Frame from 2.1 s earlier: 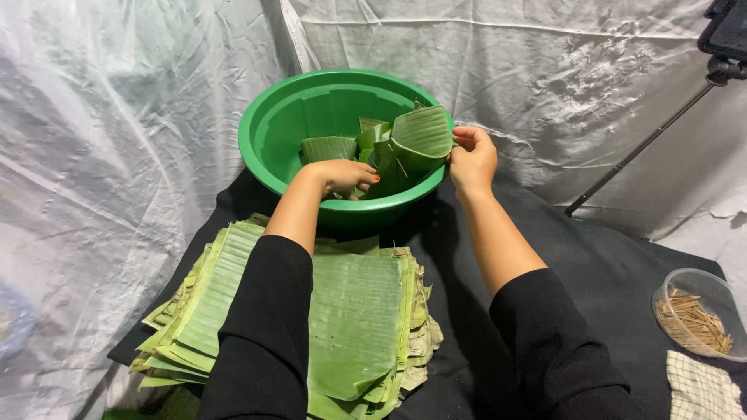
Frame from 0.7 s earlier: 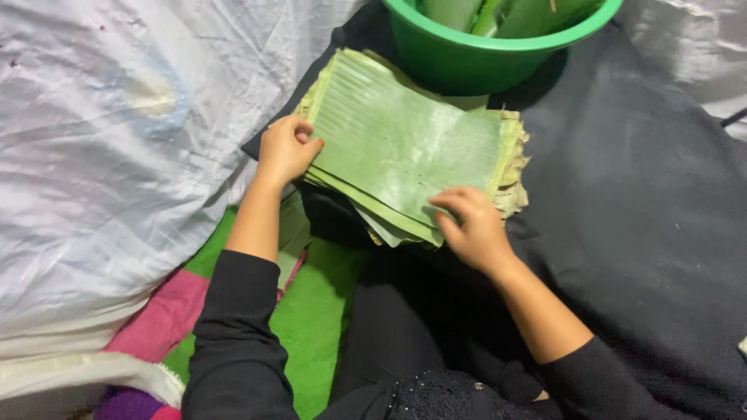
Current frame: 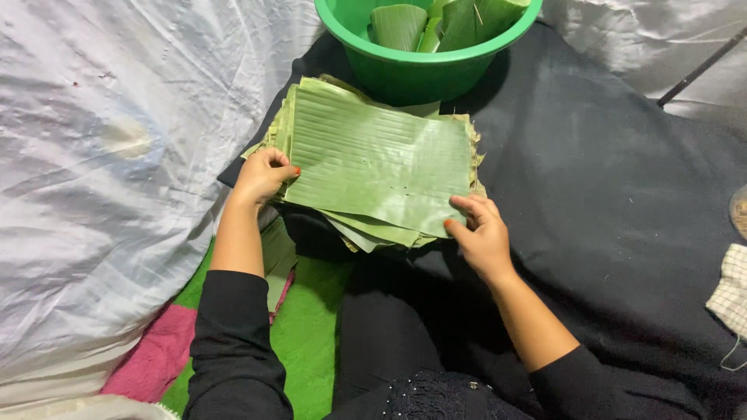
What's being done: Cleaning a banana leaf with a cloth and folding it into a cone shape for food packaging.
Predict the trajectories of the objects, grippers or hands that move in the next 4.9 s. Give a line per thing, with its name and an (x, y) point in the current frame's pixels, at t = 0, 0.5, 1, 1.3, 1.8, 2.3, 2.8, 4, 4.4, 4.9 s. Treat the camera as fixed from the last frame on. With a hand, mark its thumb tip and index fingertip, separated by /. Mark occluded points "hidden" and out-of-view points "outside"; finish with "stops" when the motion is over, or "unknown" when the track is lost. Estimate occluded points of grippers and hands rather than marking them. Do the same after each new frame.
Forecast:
flat banana leaf sheet: (379, 161) (428, 160) (549, 181) (598, 197) (587, 213) (593, 216) stops
white checkered cloth: (732, 292) (732, 292) (732, 292) (732, 292) (732, 292) (725, 290) outside (679, 252) (557, 201) (669, 233)
left hand: (299, 173)/(290, 168) (331, 161)/(327, 155) (439, 167)/(439, 159) (491, 179)/(488, 171) (497, 198)/(503, 190) (503, 206)/(509, 189) (503, 206)/(509, 192) (506, 206)/(514, 193) stops
right hand: (444, 225)/(452, 200) (495, 225)/(501, 199) (617, 265)/(637, 240) (675, 281)/(699, 258) (670, 280)/(692, 260) (691, 298)/(724, 284) outside (637, 255)/(655, 235) (528, 218)/(533, 194) (633, 238)/(648, 218)

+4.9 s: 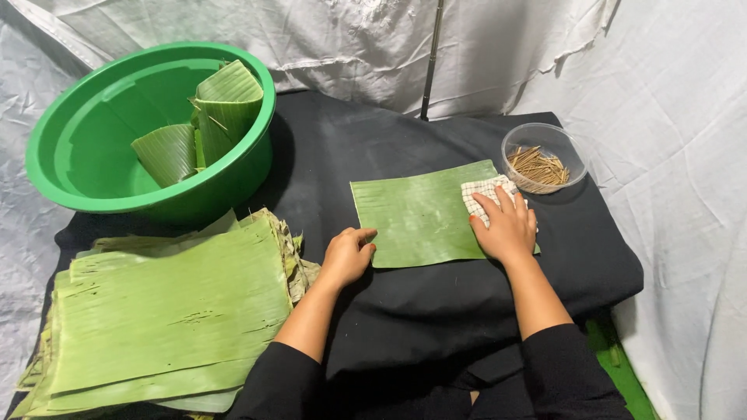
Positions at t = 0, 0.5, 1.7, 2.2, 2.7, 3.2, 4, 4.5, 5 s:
white checkered cloth: (493, 203) (423, 206) (406, 187) (477, 179) (415, 207) (491, 204) (433, 228) (501, 224) (421, 228)
right hand: (474, 220)/(475, 199) (403, 226)/(402, 206) (390, 207)/(386, 189) (456, 194)/(458, 174) (399, 231)/(396, 209) (471, 223)/(473, 201) (423, 255)/(417, 231) (478, 246)/(480, 223) (409, 258)/(404, 234)

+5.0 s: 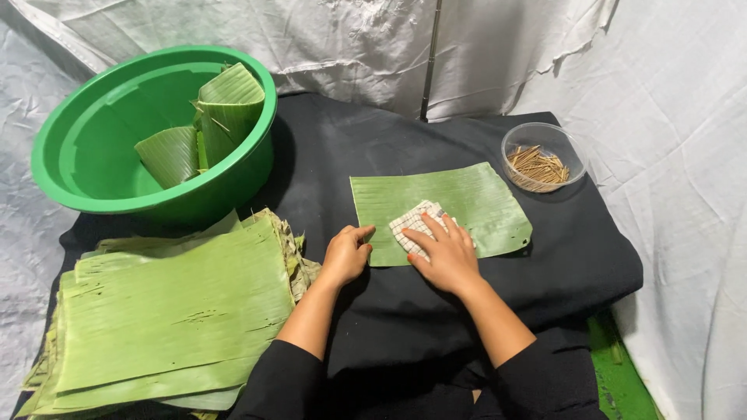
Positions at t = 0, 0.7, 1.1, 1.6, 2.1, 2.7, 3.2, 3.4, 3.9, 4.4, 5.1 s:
white checkered cloth: (421, 228) (478, 209) (441, 184) (459, 204) (437, 231) (440, 227) (399, 229) (369, 233) (411, 226) (393, 213) (415, 212)
left hand: (369, 249)/(372, 229) (367, 252)/(369, 228) (365, 253)/(369, 229) (366, 253)/(369, 229) (364, 252)/(371, 230) (453, 244)/(453, 228) (450, 243)/(432, 216) (412, 242)/(399, 221) (459, 242)/(446, 222) (425, 219)/(397, 195) (452, 221)/(434, 197)
right hand: (410, 256)/(405, 233) (455, 225)/(458, 208) (425, 201)/(422, 185) (438, 220)/(439, 200) (478, 230)/(476, 209) (507, 242)/(504, 223) (505, 243)/(502, 223) (503, 243)/(499, 225) stops

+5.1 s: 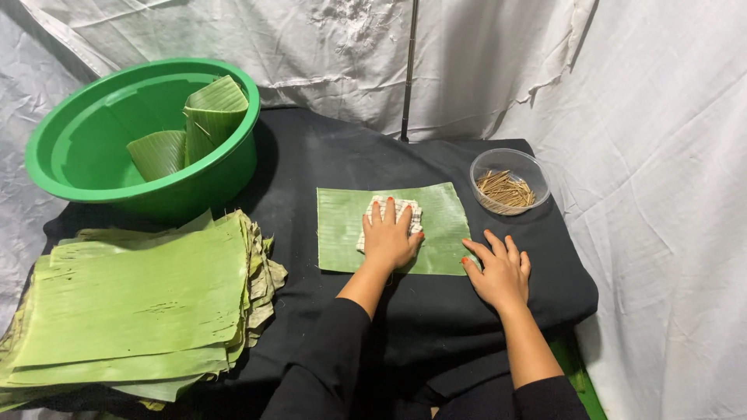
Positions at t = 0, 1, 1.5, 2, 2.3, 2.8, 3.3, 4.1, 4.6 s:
white checkered cloth: (391, 224) (370, 218) (360, 210) (369, 221) (395, 230) (349, 235) (386, 242) (349, 248) (398, 243)
left hand: (421, 233)/(407, 210) (404, 225)/(387, 203) (389, 218)/(376, 197) (399, 227)/(383, 205) (425, 244)/(411, 217) (381, 238)/(362, 215) (418, 252)/(399, 225) (385, 250)/(363, 227) (432, 254)/(413, 227)

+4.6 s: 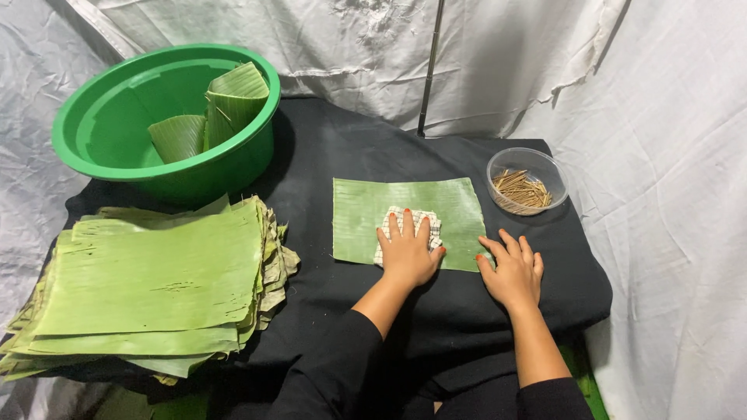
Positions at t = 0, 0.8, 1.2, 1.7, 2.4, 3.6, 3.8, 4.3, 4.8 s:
flat banana leaf sheet: (409, 224) (409, 224) (409, 224) (409, 224) (409, 224) (414, 219) (414, 221) (428, 230) (411, 236)
white checkered cloth: (409, 236) (360, 223) (391, 224) (367, 206) (313, 190) (298, 198) stops
left hand: (442, 248)/(424, 221) (392, 226)/(373, 203) (427, 236)/(407, 210) (400, 213)/(382, 192) (332, 195)/(326, 174) (350, 242)/(353, 241) (346, 239)/(351, 236) (333, 218)/(339, 213) (332, 199)/(338, 198)
right hand: (480, 258)/(481, 241) (469, 260)/(470, 241) (469, 262)/(469, 242) (468, 261)/(468, 243) (492, 256)/(489, 240) (476, 269)/(480, 245) (493, 259)/(487, 245) (532, 225)/(533, 223) (484, 187)/(490, 186)

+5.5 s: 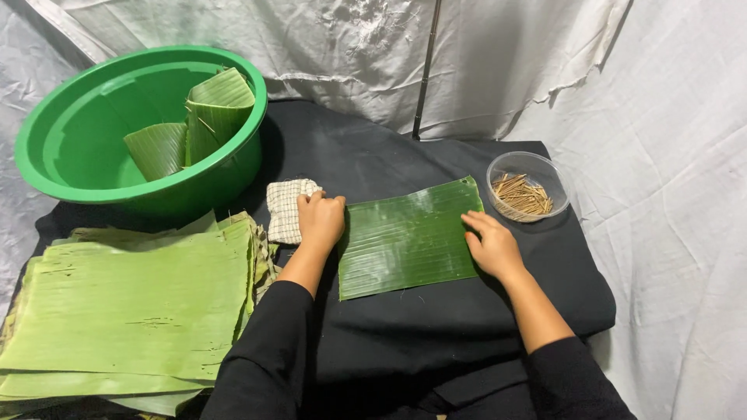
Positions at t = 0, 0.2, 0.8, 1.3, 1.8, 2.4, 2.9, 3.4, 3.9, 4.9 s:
white checkered cloth: (291, 210) (293, 210) (324, 190) (423, 236) (360, 245) (426, 229) (357, 224) (399, 217) (346, 225) (387, 250)
left hand: (336, 205)/(342, 206) (331, 207)/(332, 202) (327, 213)/(323, 181) (454, 251)/(447, 225) (389, 249)/(375, 229) (451, 241)/(441, 219) (382, 225)/(367, 208) (425, 222)/(412, 203) (375, 224)/(357, 208) (423, 256)/(403, 232)
right hand: (470, 237)/(463, 217) (470, 257)/(465, 232) (461, 261)/(463, 229) stops

